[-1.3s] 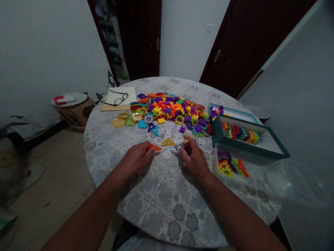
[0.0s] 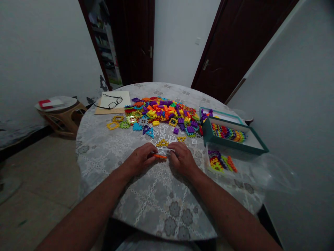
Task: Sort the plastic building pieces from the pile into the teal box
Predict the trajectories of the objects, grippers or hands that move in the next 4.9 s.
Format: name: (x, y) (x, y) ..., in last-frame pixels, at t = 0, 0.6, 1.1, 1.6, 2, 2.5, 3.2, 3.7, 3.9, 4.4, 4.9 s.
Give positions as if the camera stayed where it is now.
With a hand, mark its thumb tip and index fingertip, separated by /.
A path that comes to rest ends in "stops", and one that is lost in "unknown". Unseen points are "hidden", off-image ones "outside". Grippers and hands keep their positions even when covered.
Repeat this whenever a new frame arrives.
orange triangle pieces: (161, 158) (162, 160) (161, 160) (161, 160) (162, 161) (163, 160) (162, 157) (159, 156) (158, 154) (229, 159) (232, 169)
yellow triangle piece: (181, 139) (181, 141) (179, 140) (160, 156) (157, 158) (156, 158) (159, 155) hidden hidden hidden hidden
yellow triangle piece: (163, 144) (163, 144) (163, 144) (163, 144) (163, 144) (164, 143) (162, 151) (159, 152) (158, 151) (226, 155) hidden
left hand: (160, 157)/(156, 156) (160, 160)/(158, 158) (158, 161)/(158, 157) (156, 160)/(158, 156) (157, 161)/(158, 159) (158, 161)/(158, 158) (156, 158)/(159, 142) (158, 156)/(159, 151) (159, 157)/(158, 152) (158, 156)/(157, 151) (157, 154)/(155, 151)
right hand: (172, 152)/(166, 149) (181, 145)/(182, 143) (181, 144)/(179, 144) (166, 156)/(162, 157) (168, 151)/(163, 148) (169, 147)/(168, 147) (170, 155)/(165, 151) (163, 161)/(158, 145) (159, 158)/(160, 152) (235, 162)/(228, 155) (238, 170)/(228, 164)

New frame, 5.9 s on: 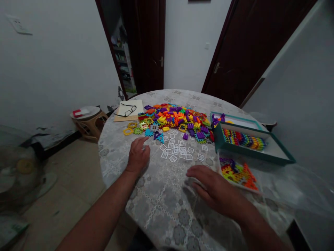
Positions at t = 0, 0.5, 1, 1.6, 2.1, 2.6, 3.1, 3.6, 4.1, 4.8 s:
purple triangle piece: (157, 135) (157, 135) (157, 134) (165, 144) (167, 144) (163, 140) (168, 140) (173, 139) (167, 133) (175, 137)
blue triangle piece: (161, 139) (161, 139) (161, 139) (167, 141) (173, 137) (173, 137) (173, 137) (173, 137) (173, 137) (176, 138)
left hand: (147, 146)/(150, 138) (152, 147)/(153, 136) (164, 143)/(158, 137) (167, 149)/(165, 144) (166, 148)/(167, 141) (161, 141)/(164, 138) (168, 140)/(170, 138) (174, 140)/(174, 140) (170, 135)/(169, 134) (177, 140)/(177, 135)
right hand: (195, 184)/(186, 177) (172, 174)/(166, 171) (172, 167)/(167, 167) (173, 167)/(168, 166) (178, 166)/(172, 166) stops

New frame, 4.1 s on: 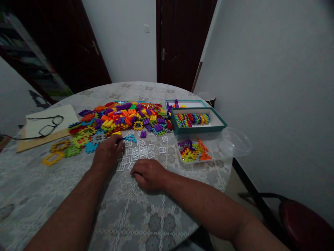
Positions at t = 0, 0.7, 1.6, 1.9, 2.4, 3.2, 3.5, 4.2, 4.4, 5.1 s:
purple triangle piece: (121, 139) (133, 140) (128, 142) (128, 144) (122, 146) (151, 148) (190, 136) hidden hidden hidden
blue triangle piece: (131, 139) (135, 141) (128, 139) (126, 141) (123, 144) (152, 145) (190, 134) (186, 146) stops
left hand: (124, 142)/(124, 140) (137, 143)/(135, 137) (130, 144)/(127, 140) (127, 147)/(131, 139) (124, 149)/(129, 136) (136, 142)/(139, 138) (124, 144)/(124, 139) (124, 152)/(127, 143) (129, 158)/(133, 146) (136, 161)/(142, 151)
right hand: (136, 176)/(132, 177) (138, 176)/(132, 179) (137, 176)/(133, 180) (138, 176)/(133, 180) (138, 176)/(133, 181) (153, 150)/(150, 144) (189, 135)/(189, 134) (150, 163)/(149, 152) (149, 163)/(146, 153) (146, 158)/(144, 158)

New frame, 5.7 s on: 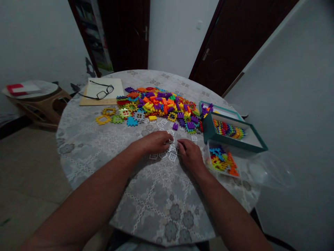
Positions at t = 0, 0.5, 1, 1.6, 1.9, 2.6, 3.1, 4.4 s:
small bunch of white window pieces: hidden (180, 151) (182, 151) (177, 156) (178, 157) (185, 155) (268, 152) (259, 173)
left hand: (167, 146)/(173, 142) (153, 149)/(156, 138) (153, 153)/(152, 147) (162, 150)/(164, 149) (162, 145)/(163, 146) (155, 136)/(155, 136) (162, 143)/(160, 140) (163, 150)/(166, 143)
right hand: (179, 144)/(176, 142) (184, 149)/(180, 148) (181, 153)/(181, 152) (178, 160)/(174, 156) (177, 159)/(173, 154) (182, 158)/(181, 156) (263, 152)/(261, 152) (181, 161)/(176, 156)

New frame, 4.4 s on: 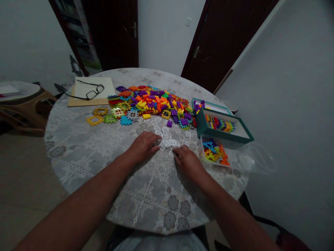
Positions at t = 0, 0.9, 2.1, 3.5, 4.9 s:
left hand: (158, 147)/(161, 140) (163, 148)/(168, 138) (159, 149)/(167, 140) (161, 148)/(164, 142) (159, 148)/(161, 147)
right hand: (177, 156)/(171, 152) (165, 148)/(166, 147) (168, 152)/(165, 149) (166, 144)/(165, 147) (184, 146)/(184, 144)

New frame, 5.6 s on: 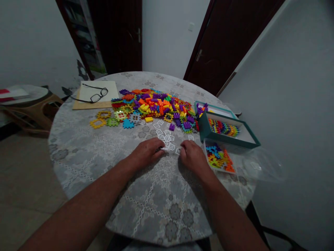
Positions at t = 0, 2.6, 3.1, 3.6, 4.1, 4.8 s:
stack of white window pieces: (164, 149) (258, 170) stops
left hand: (163, 152)/(164, 150) (149, 172)/(153, 160) (152, 132)/(150, 127) (152, 131)/(149, 127) (162, 130)/(165, 125) (168, 129)/(170, 124)
right hand: (182, 150)/(179, 148) (173, 136)/(176, 136) (176, 136)/(179, 135) (176, 134)/(180, 133) (172, 136)/(170, 132) (171, 135)/(173, 130)

